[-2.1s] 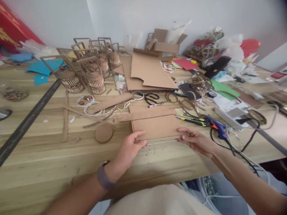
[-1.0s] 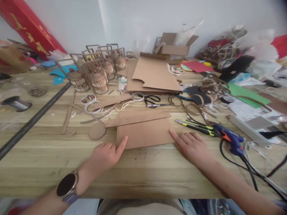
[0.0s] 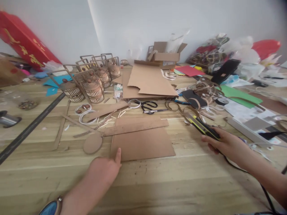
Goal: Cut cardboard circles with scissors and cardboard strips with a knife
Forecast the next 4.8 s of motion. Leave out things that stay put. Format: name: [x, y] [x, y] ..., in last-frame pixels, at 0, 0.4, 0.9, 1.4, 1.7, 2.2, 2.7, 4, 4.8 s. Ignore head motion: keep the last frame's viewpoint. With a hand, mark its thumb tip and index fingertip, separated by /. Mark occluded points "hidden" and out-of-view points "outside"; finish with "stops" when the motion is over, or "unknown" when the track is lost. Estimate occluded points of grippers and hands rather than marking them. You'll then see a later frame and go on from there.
yellow and black utility knife: [204, 128] [200, 153] [203, 153] [195, 140] [195, 137] [196, 142] [189, 141] [193, 148] [195, 149]
left hand: [111, 161]/[119, 151] [135, 163]/[141, 152] [142, 166]/[147, 142] [141, 159]/[146, 142] [140, 159]/[145, 140] [140, 163]/[145, 140] [140, 160]/[148, 146] [160, 153]/[166, 141] [157, 156]/[163, 145]
right hand: [197, 136]/[203, 139] [198, 151]/[198, 162] [200, 158]/[194, 149] [197, 146]/[191, 135] [195, 142]/[193, 132] [197, 146]/[192, 135] [191, 144]/[180, 134] [197, 153]/[183, 142] [198, 153]/[184, 143]

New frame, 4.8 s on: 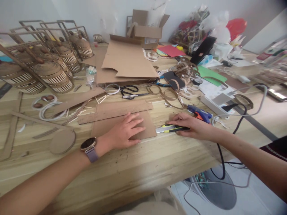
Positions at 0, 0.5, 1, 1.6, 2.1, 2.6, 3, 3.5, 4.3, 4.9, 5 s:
rectangular cardboard sheet: [123, 122] [123, 122] [123, 122] [124, 123] [124, 121] [117, 141] [118, 140] [119, 141] [115, 143] [114, 138] [114, 138]
yellow and black utility knife: [173, 128] [175, 134] [177, 136] [177, 136] [178, 131] [195, 144] [193, 146] [192, 143] [175, 126] [172, 130] [172, 130]
left hand: [139, 140]/[145, 129] [138, 140]/[145, 130] [139, 140]/[144, 129] [139, 139]/[144, 130] [149, 138]/[151, 125] [150, 140]/[151, 125] [151, 138]/[148, 132] [151, 139]/[154, 133] [153, 140]/[156, 130] [146, 145]/[150, 132] [146, 144]/[151, 132]
right hand: [175, 131]/[164, 124] [177, 138]/[165, 129] [181, 140]/[169, 132] [181, 141]/[169, 132] [181, 137]/[173, 126] [194, 141]/[183, 134] [191, 144]/[188, 148] [189, 149]/[182, 140] [182, 133]/[170, 126] [178, 135]/[166, 128] [177, 136]/[166, 129]

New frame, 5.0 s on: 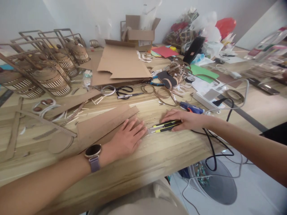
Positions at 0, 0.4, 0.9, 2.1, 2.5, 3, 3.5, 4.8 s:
rectangular cardboard sheet: [110, 136] [112, 127] [112, 125] [115, 130] stops
yellow and black utility knife: [165, 126] [165, 121] [161, 124] [164, 125] [160, 132] [166, 124] [162, 128] [165, 123]
left hand: [141, 140]/[146, 129] [141, 130]/[146, 122] [142, 129]/[146, 120] [131, 126]/[136, 118] [131, 126]/[136, 117] [130, 126]/[134, 115] stops
right hand: [170, 131]/[160, 125] [168, 126]/[159, 120] [163, 128]/[156, 120] [164, 128]/[158, 120] [163, 136]/[157, 128] [167, 128]/[163, 120] [162, 131]/[157, 124] [166, 127]/[163, 119]

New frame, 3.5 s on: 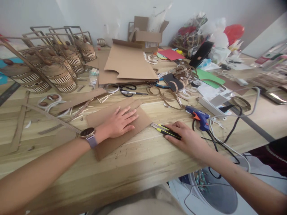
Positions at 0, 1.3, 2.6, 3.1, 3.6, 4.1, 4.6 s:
yellow and black utility knife: [167, 131] [170, 126] [163, 116] [164, 114] [168, 120] [162, 133] [159, 137]
right hand: [166, 134]/[162, 127] [171, 131]/[168, 121] [165, 117]/[158, 113] [169, 114]/[161, 111] [172, 122]/[165, 117] [162, 136]/[157, 128] [159, 142]/[154, 133]

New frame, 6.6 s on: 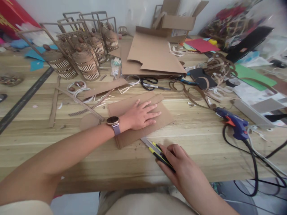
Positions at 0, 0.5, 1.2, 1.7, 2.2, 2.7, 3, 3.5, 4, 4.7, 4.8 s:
rectangular cardboard sheet: [139, 121] [139, 121] [139, 121] [139, 121] [139, 121] [139, 119] [138, 117] [135, 114] [134, 114] [136, 109] [136, 109]
yellow and black utility knife: [158, 154] [143, 154] [139, 156] [138, 158] [138, 167] [137, 165] [151, 168] stops
thin cardboard strip: hidden hidden hidden hidden hidden hidden hidden [139, 124] [145, 125] [166, 121] [162, 117]
left hand: [156, 122]/[160, 113] [155, 122]/[160, 113] [155, 122]/[160, 113] [155, 122]/[161, 113] [156, 122]/[160, 113] [152, 134]/[161, 113] [145, 127]/[160, 110] [146, 122]/[159, 105] [144, 124]/[158, 106] [163, 138]/[153, 148] [163, 136]/[155, 139]
right hand: [158, 157]/[154, 144] [150, 162]/[144, 152] [146, 163]/[140, 152] [145, 165]/[140, 153] [149, 171]/[138, 160] [142, 175]/[138, 155] [160, 134]/[151, 130] [153, 125]/[147, 121] [158, 120]/[156, 126] [183, 101]/[177, 111] [179, 97]/[172, 104]

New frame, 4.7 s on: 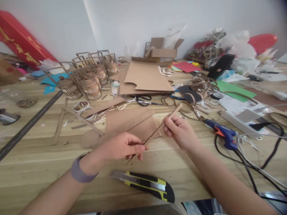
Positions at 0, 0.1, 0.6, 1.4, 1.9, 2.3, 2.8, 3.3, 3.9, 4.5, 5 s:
thin cardboard strip: [154, 133] [151, 130] [125, 119] [123, 116] [131, 116] [136, 121] [139, 121] [139, 122] [137, 122] stops
left hand: [152, 149]/[145, 160] [151, 147]/[146, 150] [134, 123]/[133, 129] [138, 125]/[135, 131] [140, 128]/[140, 129] [142, 137]/[140, 140] [135, 140]/[138, 146] [134, 141]/[138, 146] [141, 140]/[141, 141] [138, 141]/[139, 148] [144, 139]/[144, 140]
right hand: [164, 117]/[165, 125] [160, 114]/[160, 119] [139, 143]/[139, 146] [143, 140]/[140, 145] [143, 140]/[141, 146] [146, 137]/[144, 142] [143, 137]/[142, 143] [144, 137]/[142, 143] [145, 137]/[141, 139] [147, 137]/[144, 139] [147, 136]/[145, 138]

